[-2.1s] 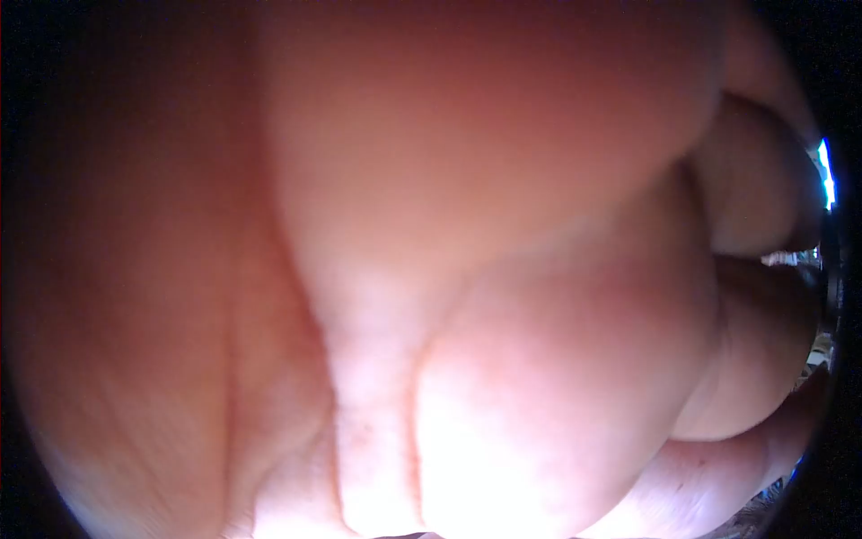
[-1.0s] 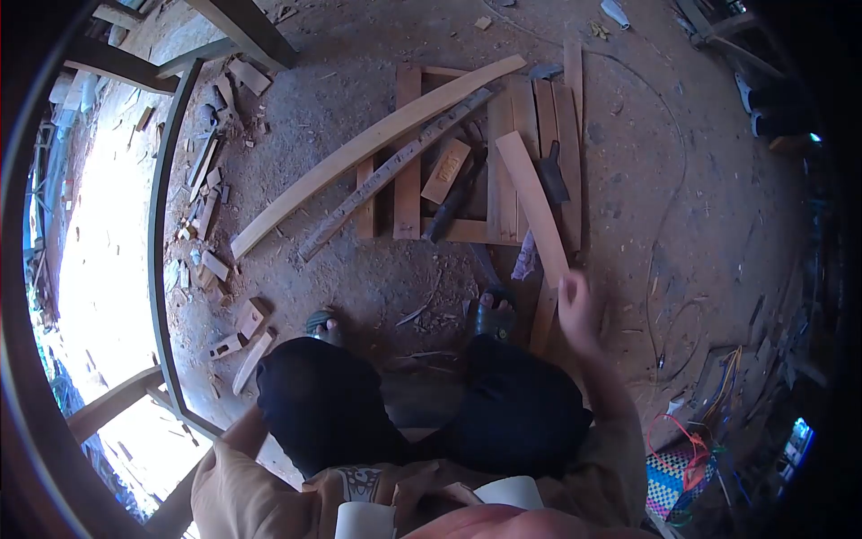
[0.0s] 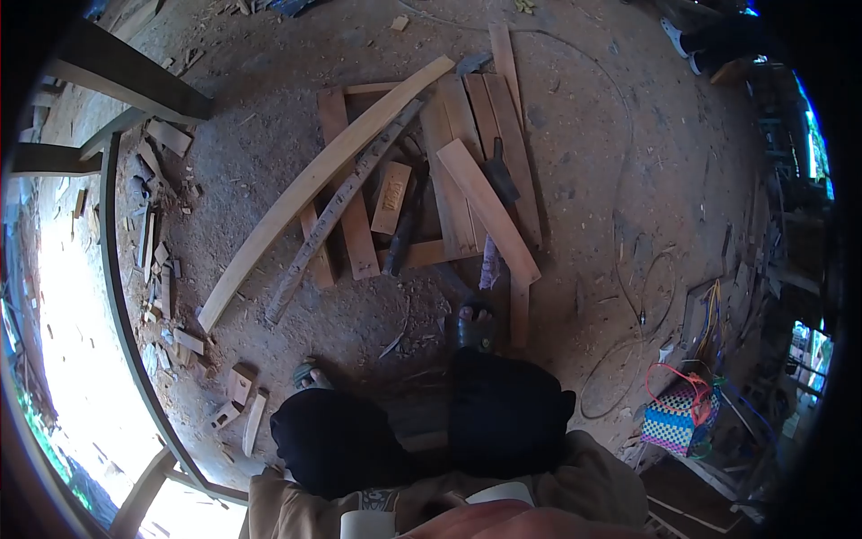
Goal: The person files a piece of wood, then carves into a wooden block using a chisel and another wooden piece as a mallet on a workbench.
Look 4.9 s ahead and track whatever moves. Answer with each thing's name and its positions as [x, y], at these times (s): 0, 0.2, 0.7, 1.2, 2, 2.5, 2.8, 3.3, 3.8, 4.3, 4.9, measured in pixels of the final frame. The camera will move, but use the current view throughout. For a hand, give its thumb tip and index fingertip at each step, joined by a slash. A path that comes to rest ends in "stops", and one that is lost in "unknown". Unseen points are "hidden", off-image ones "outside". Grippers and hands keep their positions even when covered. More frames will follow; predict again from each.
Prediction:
short reddish wooden plank: [489, 209] [489, 209] [489, 209] [480, 201] [414, 179] [460, 149] [442, 160] [438, 155] [431, 159] [451, 155] [455, 162]
dark sandpaper sheet: [500, 178] [500, 178] [500, 178] [500, 178] [500, 178] [497, 183] [483, 179] [497, 161] [468, 132] [469, 140] [480, 147]
left hand: [239, 320]/[238, 320] [237, 308]/[234, 305] [256, 375]/[247, 365] [328, 327]/[307, 290] [404, 89]/[407, 91] [496, 104]/[471, 92] [480, 127]/[464, 121] [451, 110]/[436, 112] [457, 123]/[443, 122] [483, 123]/[464, 120] [485, 129]/[471, 121]
right hand: [521, 339]/[524, 332] [523, 333]/[526, 325] [540, 326]/[540, 318] [530, 288]/[549, 237] [479, 253]/[482, 211] [516, 180]/[528, 186] [506, 185]/[525, 179] [517, 167]/[515, 165] [497, 171]/[493, 140] [492, 165]/[486, 151] [500, 168]/[492, 161]

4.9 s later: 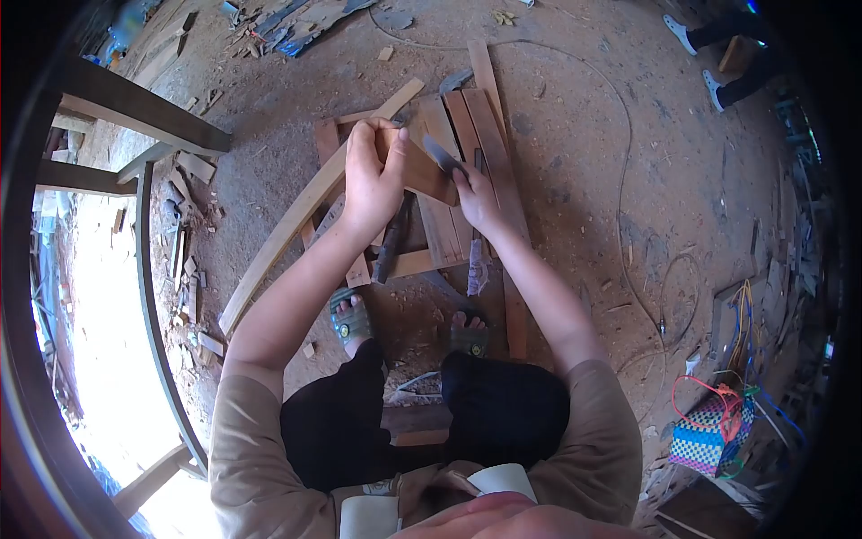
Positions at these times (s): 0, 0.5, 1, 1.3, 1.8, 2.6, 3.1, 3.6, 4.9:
short reddish wooden plank: [420, 171] [418, 170] [421, 176] [421, 179] [428, 179] [423, 177] [423, 179] [396, 186] [403, 231]
dark sandpaper sheet: [440, 155] [453, 169] [460, 181] [453, 173] [470, 183] [503, 171] [507, 189] [493, 278] [462, 296]
metal file with cloth-wrapped handle: [477, 236] [477, 236] [477, 236] [477, 236] [477, 236] [477, 236] [477, 236] [478, 220] [453, 195]
left hand: [399, 134]/[390, 130] [399, 135]/[385, 132] [415, 143]/[396, 135] [426, 163]/[412, 131] [428, 179]/[422, 147] [422, 161]/[400, 132] [432, 181]/[402, 149] [398, 150]/[393, 146] [388, 156]/[381, 164]
right hand: [456, 170]/[452, 166] [466, 182]/[465, 179] [469, 188]/[468, 185] [460, 186]/[461, 187] [479, 202]/[482, 208] [510, 183]/[515, 192] [527, 172]/[524, 174] [478, 254]/[499, 254] [454, 261]/[461, 268]

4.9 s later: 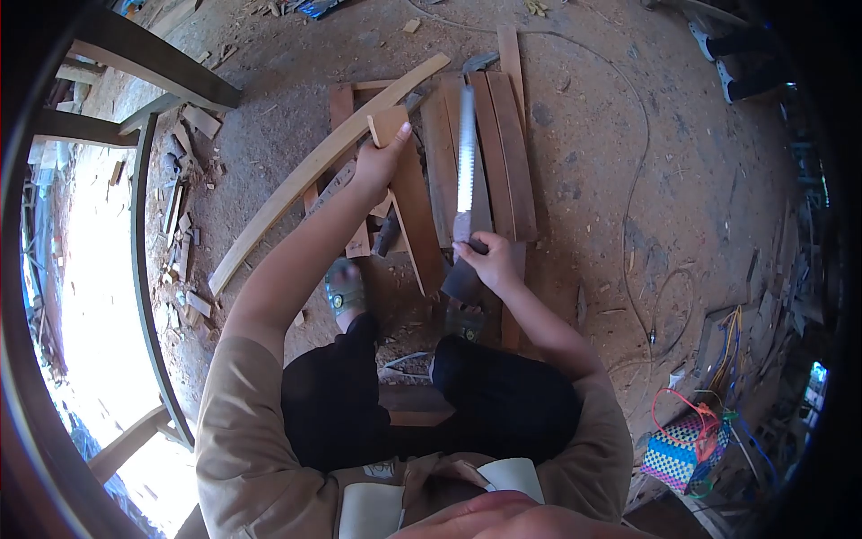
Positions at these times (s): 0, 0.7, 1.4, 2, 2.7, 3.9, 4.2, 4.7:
short reddish wooden plank: [411, 205] [417, 215] [458, 201] [473, 199] [449, 198] [394, 183] [373, 185] [288, 198]
dark sandpaper sheet: [462, 279] [466, 283] [490, 270] [498, 261] [474, 276] [411, 225] [393, 222] [311, 220]
metal file with cloth-wrapped handle: [466, 175] [416, 168] [458, 161] [469, 167] [452, 161] [373, 151] [349, 157] [262, 171]
chisel with dark wooden handle: [387, 233] [387, 233] [387, 233] [387, 233] [397, 194] [351, 227] [327, 242] [268, 245]
small mortised wooden block: [381, 205] [381, 205] [388, 174] [393, 175] [405, 162] hidden hidden [264, 151]
left hand: [406, 127]/[396, 135] [372, 116]/[415, 141] [406, 190]/[378, 165] [406, 224]/[392, 161] [421, 202]/[398, 176] [391, 196]/[410, 196] [369, 199]/[388, 199] [281, 210]/[300, 203]
right hand: [460, 242]/[466, 250] [446, 243]/[454, 236] [475, 233]/[479, 228] [487, 227]/[491, 226] [464, 236]/[466, 231] [404, 167]/[416, 169] [380, 147]/[392, 146] [370, 184]/[309, 155]

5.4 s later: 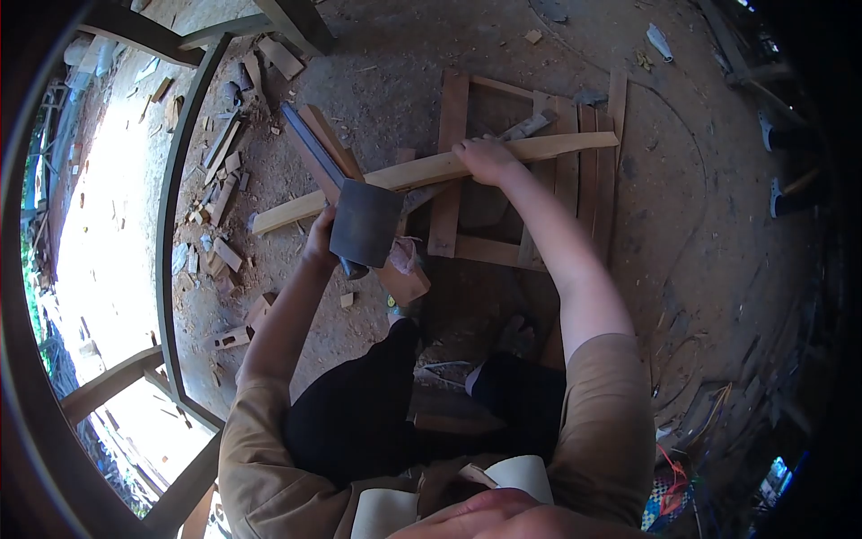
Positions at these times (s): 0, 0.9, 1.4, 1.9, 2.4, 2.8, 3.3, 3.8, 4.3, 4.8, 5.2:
short reddish wooden plank: [337, 189] [333, 174] [399, 49] hidden hidden hidden hidden hidden hidden hidden hidden
dark sandpaper sheet: [365, 222] [370, 202] [446, 89] hidden hidden hidden hidden hidden hidden hidden hidden
metal file with cloth-wrapped handle: [321, 155] [320, 143] [386, 10] hidden hidden hidden hidden hidden hidden hidden hidden
chisel with dark wooden handle: [350, 263] [359, 247] [419, 85] hidden hidden hidden hidden hidden hidden hidden hidden
small mortised wooden block: [333, 143] [325, 127] hidden hidden hidden hidden hidden hidden hidden hidden hidden
long curved pale wooden plank: [438, 168] [519, 158] [599, 38] hidden hidden hidden hidden hidden hidden hidden hidden
bark-edged wooden strip: [431, 191] [494, 171] [580, 35] hidden hidden hidden hidden hidden hidden hidden hidden
left hand: [328, 205]/[353, 199] [332, 190]/[357, 185] [401, 64]/[429, 71] unknown
right hand: [471, 163]/[461, 155] [580, 190]/[579, 159] [668, 126]/[678, 94] unknown

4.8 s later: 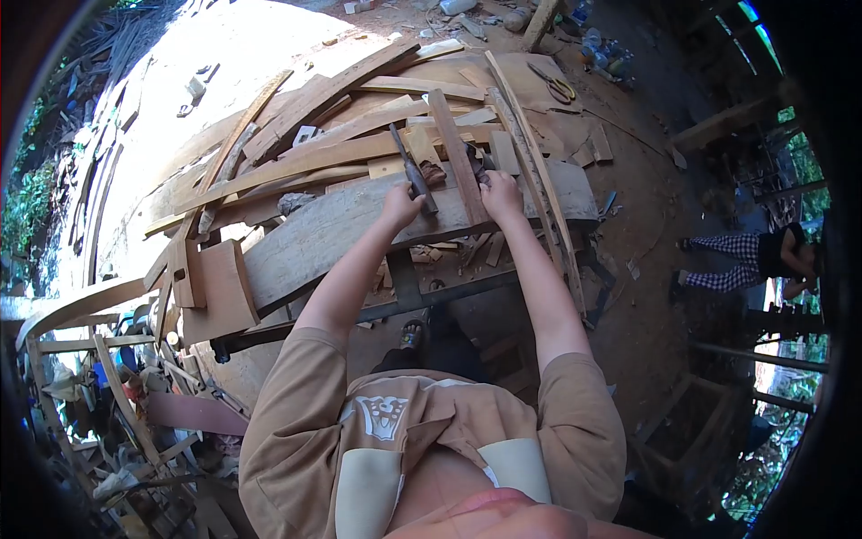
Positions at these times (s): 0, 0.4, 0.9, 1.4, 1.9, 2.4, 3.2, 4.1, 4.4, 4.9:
short reddish wooden plank: [458, 158] [458, 158] [458, 158] [458, 158] [458, 158] [458, 158] [458, 158] [458, 158] [456, 149] [476, 117]
chisel with dark wooden handle: [415, 172] [414, 171] [410, 173] [527, 150] [555, 181] [461, 158] [370, 166] [383, 159] [379, 148] [384, 145]
small mortised wooden block: [423, 151] [423, 151] [423, 151] [424, 155] [394, 146] [374, 205] [368, 210] stops
left hand: [422, 196]/[409, 184] [438, 219]/[413, 190] [392, 193]/[389, 188] [413, 155]/[423, 134] [397, 146]/[387, 137] [349, 189]/[353, 192] [346, 231]/[341, 206] [409, 165]/[397, 142] [410, 150]/[391, 149] [412, 145]/[394, 151]
right hand: [484, 185]/[489, 175] [434, 170]/[435, 159] [419, 197]/[419, 157] [572, 157]/[520, 139] [553, 174]/[558, 171] [462, 164]/[459, 147] [364, 173]/[369, 171] [381, 205]/[391, 191] [465, 202]/[491, 198] [482, 200]/[486, 192]

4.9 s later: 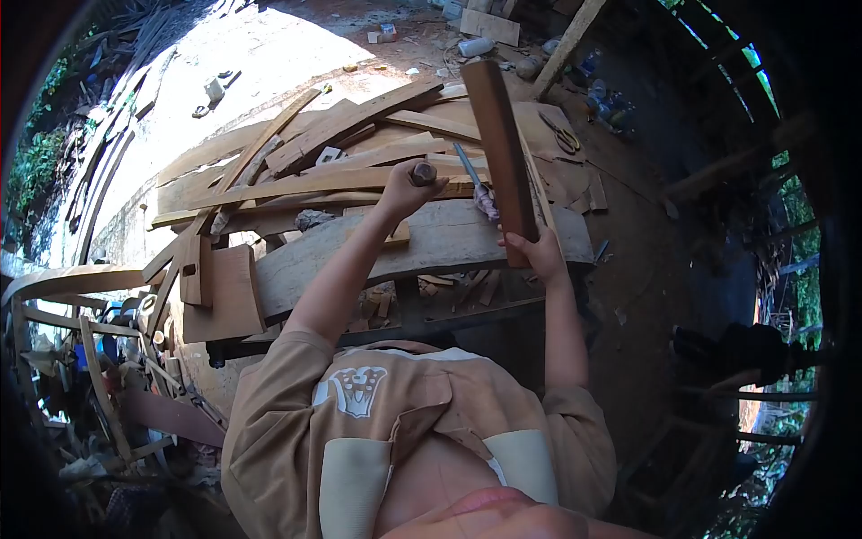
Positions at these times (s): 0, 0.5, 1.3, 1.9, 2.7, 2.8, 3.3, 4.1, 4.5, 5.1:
short reddish wooden plank: [502, 162] [505, 170] [564, 152] [483, 200] [484, 182] [483, 207] [512, 200] [500, 211] [468, 213] [436, 218]
left hand: [447, 180]/[430, 183] [446, 176]/[433, 180] [445, 188]/[431, 183] [442, 185]/[431, 184] [440, 186]/[427, 181] [438, 189]/[426, 183] [438, 194]/[425, 189] [440, 197]/[435, 184] [449, 194]/[437, 186] [415, 225]/[405, 208]
right hand: [504, 236]/[505, 230] [498, 267]/[497, 241] [508, 261]/[515, 244] [487, 283]/[490, 267] [485, 276]/[490, 257] [482, 287]/[488, 269] [509, 278]/[516, 263] [494, 281]/[498, 270] [474, 262]/[492, 241] [422, 169]/[422, 155]

